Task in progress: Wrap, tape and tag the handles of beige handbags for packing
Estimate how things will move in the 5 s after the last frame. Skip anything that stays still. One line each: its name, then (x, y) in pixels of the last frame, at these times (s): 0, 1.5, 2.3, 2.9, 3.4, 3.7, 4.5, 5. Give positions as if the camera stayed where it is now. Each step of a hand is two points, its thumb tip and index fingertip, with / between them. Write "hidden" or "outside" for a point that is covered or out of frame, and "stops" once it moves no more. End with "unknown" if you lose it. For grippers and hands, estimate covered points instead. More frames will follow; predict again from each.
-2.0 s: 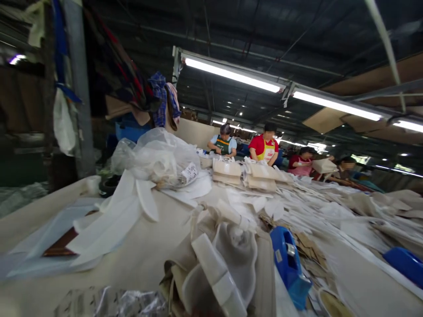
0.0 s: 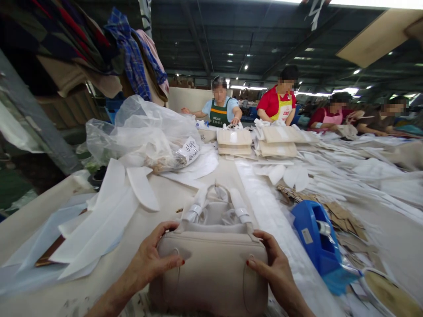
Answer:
beige handbag: (210, 260) (209, 259) (209, 257) (211, 261) (213, 261) (212, 259) (204, 234) (201, 240)
left hand: (181, 254)/(176, 228) (188, 245)/(181, 232) (197, 232)/(188, 232) (193, 212)/(188, 218) (196, 210)/(190, 206) (219, 209)/(224, 205) unknown
right hand: (251, 258)/(256, 235) (243, 245)/(246, 238) (238, 242)/(242, 244) (240, 245)/(244, 248) (238, 241)/(243, 241) (238, 240)/(242, 242) (241, 248)/(250, 237) unknown

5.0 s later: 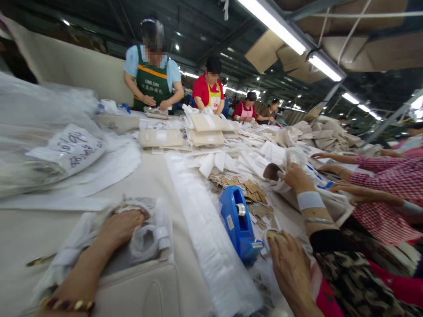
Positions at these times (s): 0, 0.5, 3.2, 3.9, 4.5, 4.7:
beige handbag: (116, 277) (110, 286) (114, 237) (96, 268) (56, 298) (56, 298)
translucent white wrapping strip: hidden hidden (140, 206) (120, 207) (94, 207) (79, 235)
left hand: (139, 220)/(141, 224) (139, 216)/(141, 224) (132, 220)/(133, 220) (107, 201)/(116, 207) (94, 208)/(106, 191) (72, 212)/(92, 186)

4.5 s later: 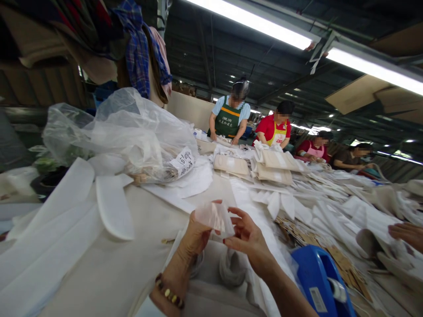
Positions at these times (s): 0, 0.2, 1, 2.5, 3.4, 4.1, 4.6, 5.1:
beige handbag: (211, 286) (211, 286) (211, 286) outside outside outside outside outside
translucent white wrapping strip: (215, 218) (207, 238) (206, 300) outside outside outside outside outside
left hand: (219, 221)/(220, 208) (212, 220)/(217, 202) (215, 213)/(220, 208) outside outside outside outside/(213, 313) outside/(213, 301)
right hand: (224, 241)/(228, 210) (222, 241)/(222, 219) outside outside outside outside outside unknown

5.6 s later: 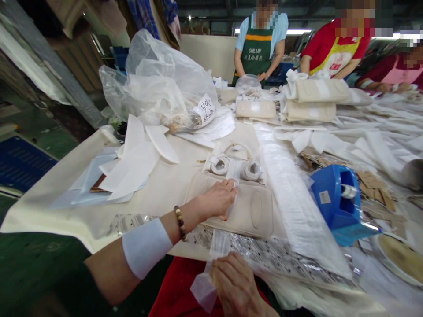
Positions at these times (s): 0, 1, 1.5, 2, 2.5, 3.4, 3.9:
translucent white wrapping strip: (221, 233) (231, 198) (231, 195) (233, 188) (233, 196) (233, 195) (232, 192)
left hand: (221, 220)/(234, 190) (223, 208)/(232, 207) (217, 215)/(229, 208) (226, 207)/(233, 198) (227, 207)/(234, 200) (227, 208)/(236, 201) (228, 208)/(233, 198)
right hand: (219, 276)/(209, 278) (232, 184)/(233, 192) (232, 180)/(233, 189) (234, 182)/(232, 189) (351, 198)/(353, 198) (367, 250)/(357, 257) unknown

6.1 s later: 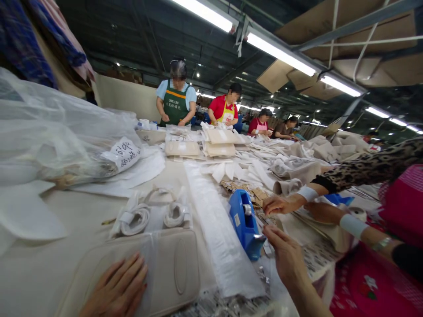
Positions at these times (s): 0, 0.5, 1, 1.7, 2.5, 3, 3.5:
beige handbag: (139, 262) (135, 264) (140, 271) (143, 267) (145, 272) (145, 266) (146, 261)
piece of clear tape: hidden (262, 253) (217, 247) (149, 237) hidden hidden hidden
left hand: (137, 290)/(148, 271) (135, 290)/(146, 274) (140, 286)/(148, 268) (145, 290)/(147, 269) (138, 298)/(139, 290) unknown
right hand: (262, 230)/(261, 233) (261, 260)/(260, 268) (191, 271)/(192, 285) (154, 237)/(157, 232) (151, 290)/(129, 282) unknown

